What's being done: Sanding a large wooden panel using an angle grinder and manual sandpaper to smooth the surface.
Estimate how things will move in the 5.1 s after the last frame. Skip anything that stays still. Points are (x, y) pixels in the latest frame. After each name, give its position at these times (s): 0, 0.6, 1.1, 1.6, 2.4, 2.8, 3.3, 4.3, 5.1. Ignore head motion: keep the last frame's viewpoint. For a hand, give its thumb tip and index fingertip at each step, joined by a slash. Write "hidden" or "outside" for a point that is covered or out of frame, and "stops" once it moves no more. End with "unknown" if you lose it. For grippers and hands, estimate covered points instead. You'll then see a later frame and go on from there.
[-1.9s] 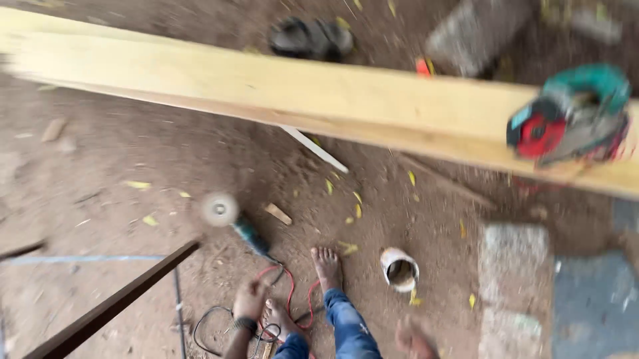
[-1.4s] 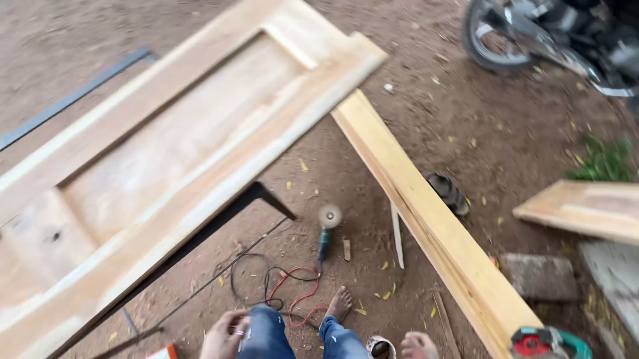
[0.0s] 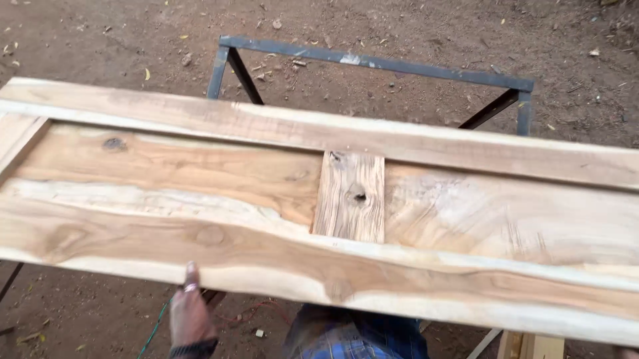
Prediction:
large wooden door panel: (344, 199) (389, 123) (398, 119) (403, 119) (358, 160) (362, 160) (367, 150) (355, 153) (359, 158)
left hand: (189, 265)/(202, 277) (292, 96)/(238, 77) (395, 77)/(340, 36) (417, 61)/(368, 26) (354, 68)/(324, 81) (357, 78)/(328, 87) (364, 74)/(350, 68) (365, 79)/(348, 74) (353, 90)/(334, 80)

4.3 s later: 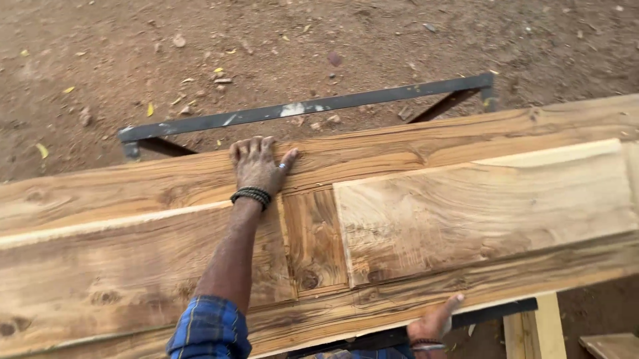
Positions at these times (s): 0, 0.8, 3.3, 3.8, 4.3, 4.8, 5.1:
large wooden door panel: (315, 239) (317, 245) (322, 210) stops
left hand: (298, 152)/(276, 141) (288, 162)/(261, 149) unknown

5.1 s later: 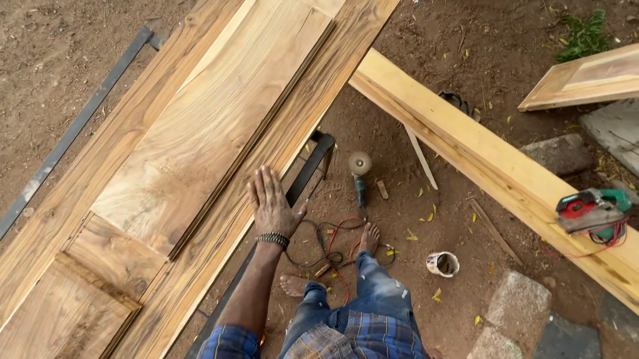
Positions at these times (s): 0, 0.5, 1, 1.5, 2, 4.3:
teal angle grinder: (359, 179) (359, 179) (359, 179) (359, 179) (359, 179) (411, 194)
left hand: (305, 206)/(272, 170) (287, 199)/(275, 166) (288, 202)/(281, 169) (294, 201)/(286, 171) (300, 204)/(287, 170) (280, 205)/(271, 195)
right hand: (430, 326)/(427, 326) (458, 225)/(455, 227) (340, 179)/(335, 181) (316, 175)/(319, 175) (329, 175)/(327, 177) (408, 190)/(400, 195)

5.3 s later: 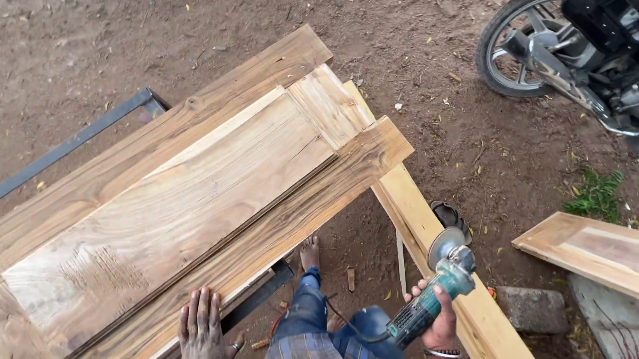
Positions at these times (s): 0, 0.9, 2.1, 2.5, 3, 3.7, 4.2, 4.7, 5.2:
teal angle grinder: (434, 294) (498, 170) (380, 152) (382, 155) (419, 143) (341, 119) (329, 110) (345, 107) (357, 113)
left hand: (242, 323)/(216, 294) (486, 228)/(472, 206) (394, 179)/(424, 183) (396, 180)/(428, 184) (429, 170)/(458, 178) (347, 140)/(376, 150) (330, 125)/(362, 140) (347, 120)/(379, 137) (359, 128)/(391, 148)
right hand: (438, 290)/(429, 280) (506, 157)/(486, 154) (374, 168)/(376, 160) (376, 170)/(379, 160) (410, 156)/(411, 151) (332, 128)/(335, 125) (315, 116)/(322, 113) (333, 111)/(339, 111) (346, 119)/(350, 118)

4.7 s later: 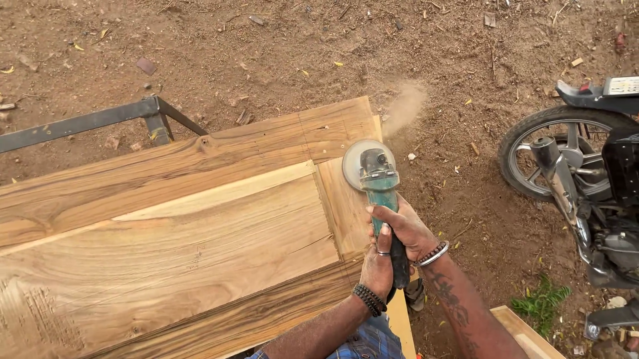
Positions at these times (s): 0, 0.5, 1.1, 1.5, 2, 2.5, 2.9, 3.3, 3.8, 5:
teal angle grinder: (381, 197) (392, 210) (390, 249) (409, 304) (368, 203) (365, 227) (376, 262) (392, 301) (389, 260) (383, 169)
left hand: (382, 225)/(405, 249) (392, 240)/(412, 267) (393, 285)/(412, 303) (410, 340)/(426, 356) (365, 230)/(384, 248) (363, 258)/(386, 276) (374, 293)/(396, 312) (390, 340)/(410, 354) (385, 292)/(401, 312) (382, 199)/(403, 219)
right hand: (371, 208)/(373, 200) (381, 223)/(383, 213) (382, 265)/(381, 254) (401, 323)/(398, 306) (371, 210)/(360, 199) (364, 235)/(358, 226) (375, 270)/(366, 260) (392, 316)/(382, 304) (384, 272)/(379, 263) (373, 175)/(375, 173)

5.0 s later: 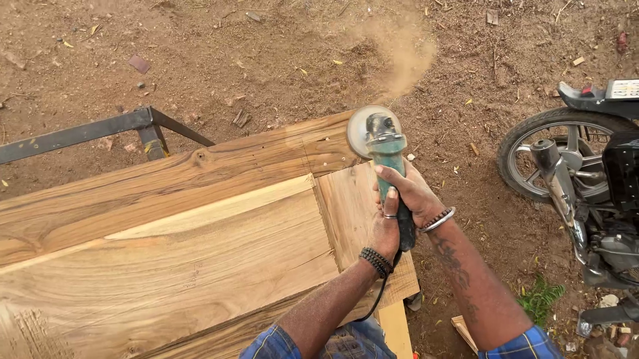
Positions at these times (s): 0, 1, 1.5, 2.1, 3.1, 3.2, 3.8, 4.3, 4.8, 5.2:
teal angle grinder: (388, 163) (384, 207) (401, 248) (421, 332) (458, 340) (464, 344) (419, 356) (455, 355) outside outside
left hand: (388, 193)/(408, 213) (384, 235)/(402, 257) (400, 280)/(416, 296) outside outside outside outside outside outside outside
right hand: (379, 169)/(380, 166) (377, 214)/(374, 209) (395, 261)/(390, 250) (418, 351)/(411, 335) (454, 356)/(447, 336) outside/(451, 341) outside/(408, 353) outside/(445, 351) outside outside

